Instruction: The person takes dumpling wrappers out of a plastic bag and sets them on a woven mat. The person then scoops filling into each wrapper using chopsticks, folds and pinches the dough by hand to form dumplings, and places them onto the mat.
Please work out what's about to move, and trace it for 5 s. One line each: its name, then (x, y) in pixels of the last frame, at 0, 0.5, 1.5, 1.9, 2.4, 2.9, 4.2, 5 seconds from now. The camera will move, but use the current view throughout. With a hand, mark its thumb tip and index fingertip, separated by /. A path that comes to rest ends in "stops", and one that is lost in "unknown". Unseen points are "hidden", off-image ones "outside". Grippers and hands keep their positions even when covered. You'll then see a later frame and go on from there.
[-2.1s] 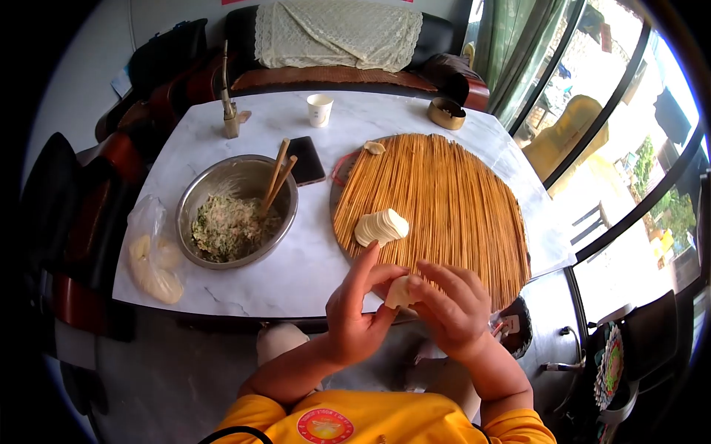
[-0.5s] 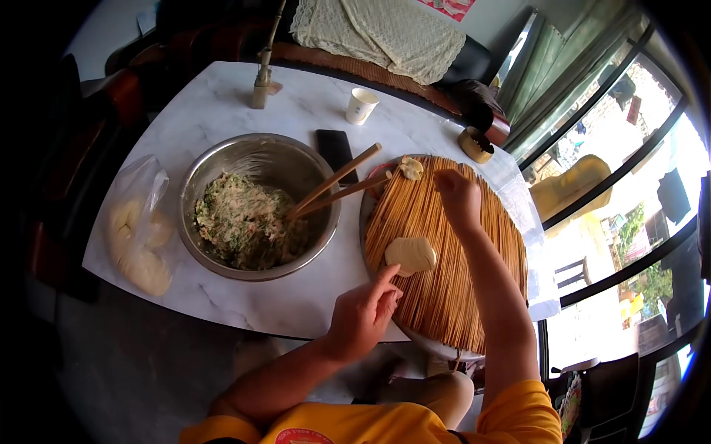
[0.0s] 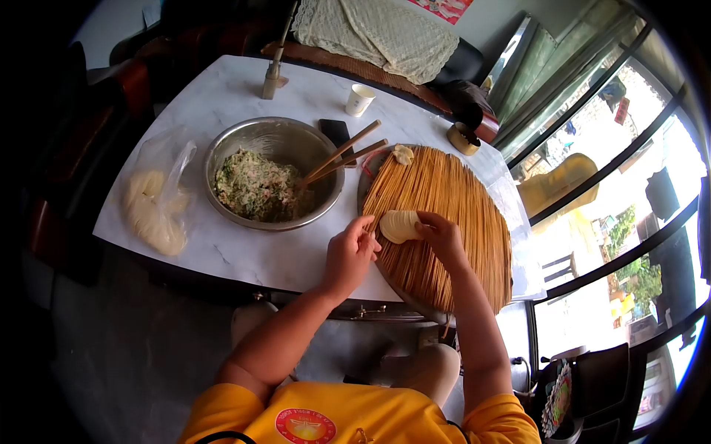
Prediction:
pair of wooden chopsticks: (342, 157) (342, 157) (335, 153) (354, 167) (342, 176) (355, 158) (344, 176) (340, 161)
round dumpling wrapper: (412, 225) (440, 215) (350, 248) (361, 253) (378, 262) stops
left hand: (373, 235)/(373, 219) (376, 235)/(377, 222) (359, 252)/(354, 239) (366, 251)/(369, 247) (373, 261)/(381, 253) (373, 264)/(382, 256) (371, 264)/(380, 257) (367, 264)/(377, 256)
right hand: (418, 224)/(419, 215) (450, 211)/(441, 209) (308, 152)/(305, 153) (343, 154)/(339, 152) (336, 163)/(336, 165) (364, 135)/(358, 143) (355, 153)/(350, 160) (353, 139)/(346, 149)

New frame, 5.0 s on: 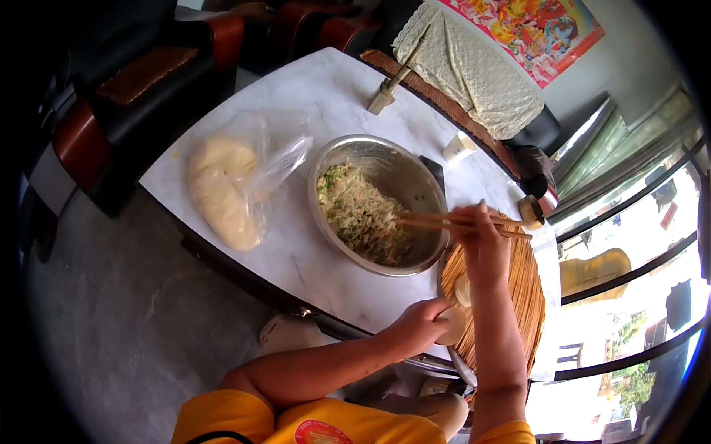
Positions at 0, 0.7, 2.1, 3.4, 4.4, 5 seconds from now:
pair of wooden chopsticks: (461, 223) (519, 248) (476, 292) (458, 219) stops
round dumpling wrapper: (451, 325) (444, 211) (420, 208) (478, 367) outside outside
left hand: (445, 324)/(453, 317) (443, 228)/(455, 198) (421, 217)/(430, 203) (464, 371)/(484, 345) outside outside
right hand: (479, 206)/(469, 213) (543, 242)/(530, 239) (453, 301)/(464, 292) (504, 353)/(532, 322) outside outside

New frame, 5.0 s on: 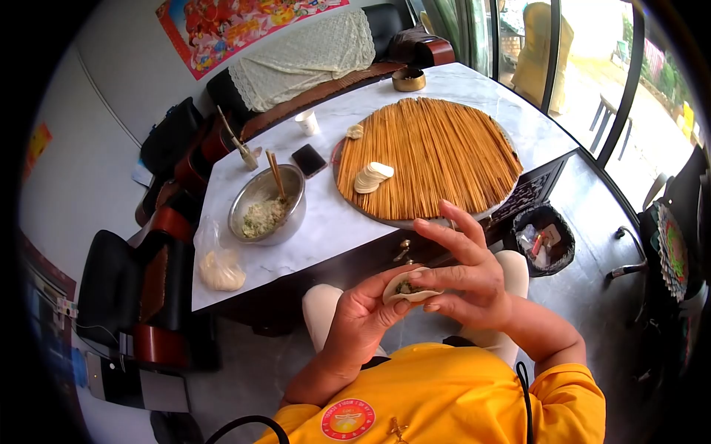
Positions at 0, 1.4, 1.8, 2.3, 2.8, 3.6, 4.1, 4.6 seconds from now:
round dumpling wrapper: (409, 289) (404, 295) (388, 285) (380, 304) (338, 372) (349, 224) (292, 157) (272, 178)
left hand: (408, 302)/(415, 265) (389, 301)/(382, 284) (391, 295)/(378, 275) (389, 312)/(376, 300) (370, 351)/(357, 351) (370, 251)/(364, 243) (352, 190)/(340, 167) (329, 195)/(332, 179)
right hand: (427, 311)/(415, 279) (422, 303)/(414, 271) (415, 289)/(412, 270) (410, 311)/(394, 292) (389, 346)/(377, 340) (394, 250)/(380, 235) (352, 188)/(336, 168) (334, 186)/(328, 175)

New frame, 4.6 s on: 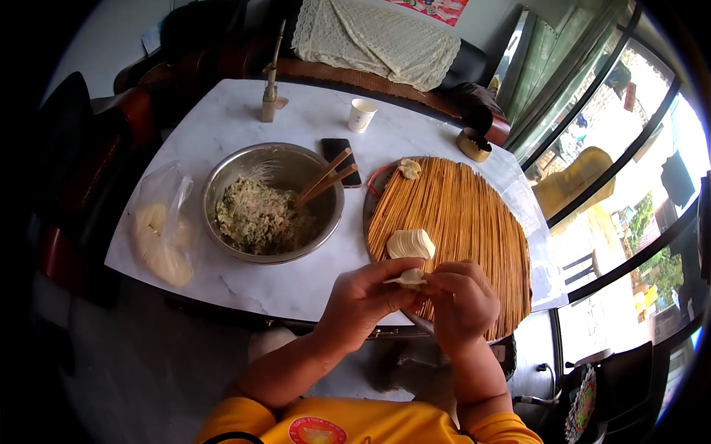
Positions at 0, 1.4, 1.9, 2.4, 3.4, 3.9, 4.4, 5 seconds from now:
pair of wooden chopsticks: (325, 179) (325, 179) (325, 179) (325, 179) (320, 180) (307, 189) (316, 200) (331, 191)
round dumpling wrapper: (409, 280) (402, 178) stops
round dumpling wrapper: hidden hidden (419, 242) (454, 228) (358, 272) (346, 261) stops
left hand: (411, 294)/(419, 266) (377, 271)/(379, 245) (368, 264)/(373, 248) (378, 262)/(385, 249) (359, 270)/(369, 262) (341, 256)/(350, 245) stops
right hand: (425, 286)/(432, 272) (415, 184)/(416, 177) (427, 238)/(429, 233) (466, 225)/(460, 221) (295, 185)/(299, 182) (300, 181)/(304, 181) (302, 202)/(300, 199) (345, 171)/(343, 174)

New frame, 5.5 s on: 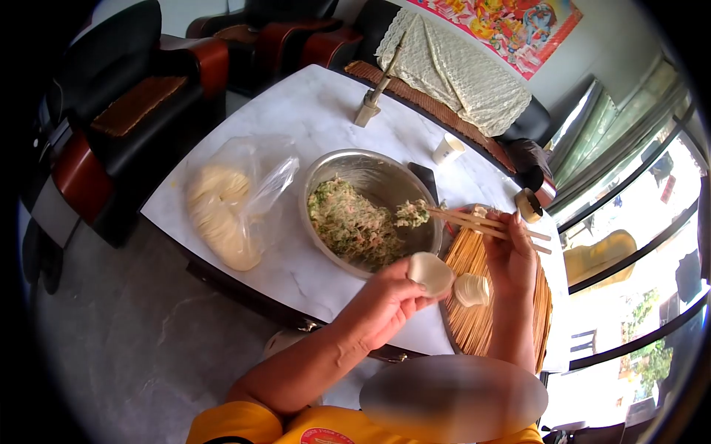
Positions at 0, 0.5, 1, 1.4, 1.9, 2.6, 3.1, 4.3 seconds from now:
pair of wooden chopsticks: (487, 226) (489, 267) (432, 321) (440, 330) (471, 243) (449, 223) stops
round dumpling wrapper: (430, 274) (402, 251) (404, 237) (405, 234) (372, 222) (476, 416) outside (515, 339)
left hand: (426, 287)/(441, 263) (411, 264)/(419, 240) (409, 244)/(415, 230) (394, 240)/(406, 221) (360, 219)/(375, 202) (463, 407)/(489, 396) outside (516, 328)/(522, 323)
right hand: (519, 216)/(503, 217) (519, 259)/(505, 259) (419, 341)/(422, 331) (434, 350)/(431, 344) (478, 230)/(467, 229) outside/(512, 417) outside (528, 348)/(562, 321)

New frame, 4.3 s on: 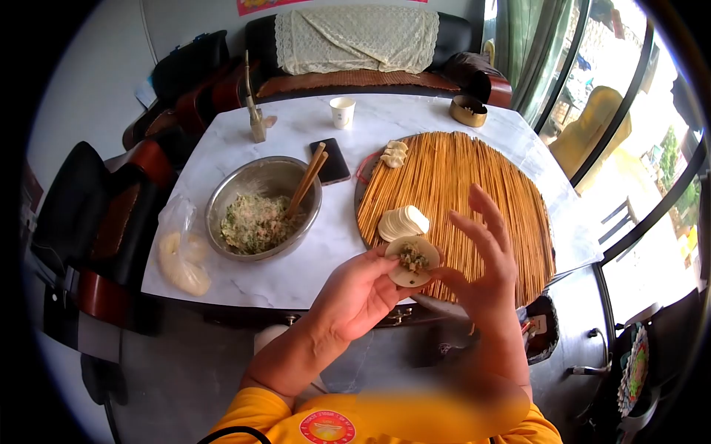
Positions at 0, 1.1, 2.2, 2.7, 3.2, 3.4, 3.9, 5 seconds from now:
round dumpling wrapper: (412, 261) (420, 276) (408, 292) (421, 272) (423, 274) (420, 268) (425, 276) (422, 277)
left hand: (393, 249)/(420, 239) (415, 264)/(436, 260) (408, 291)/(418, 234) (426, 294)/(432, 257) (409, 278)/(413, 266) (400, 274)/(399, 260) (413, 284)/(410, 269) (417, 275)/(416, 269)
right hand: (440, 266)/(451, 215) (429, 292)/(428, 279) (418, 289)/(416, 274) (442, 270)/(447, 267) (429, 282)/(443, 263) (426, 290)/(450, 246) (437, 285)/(444, 274) (429, 276)/(437, 274)

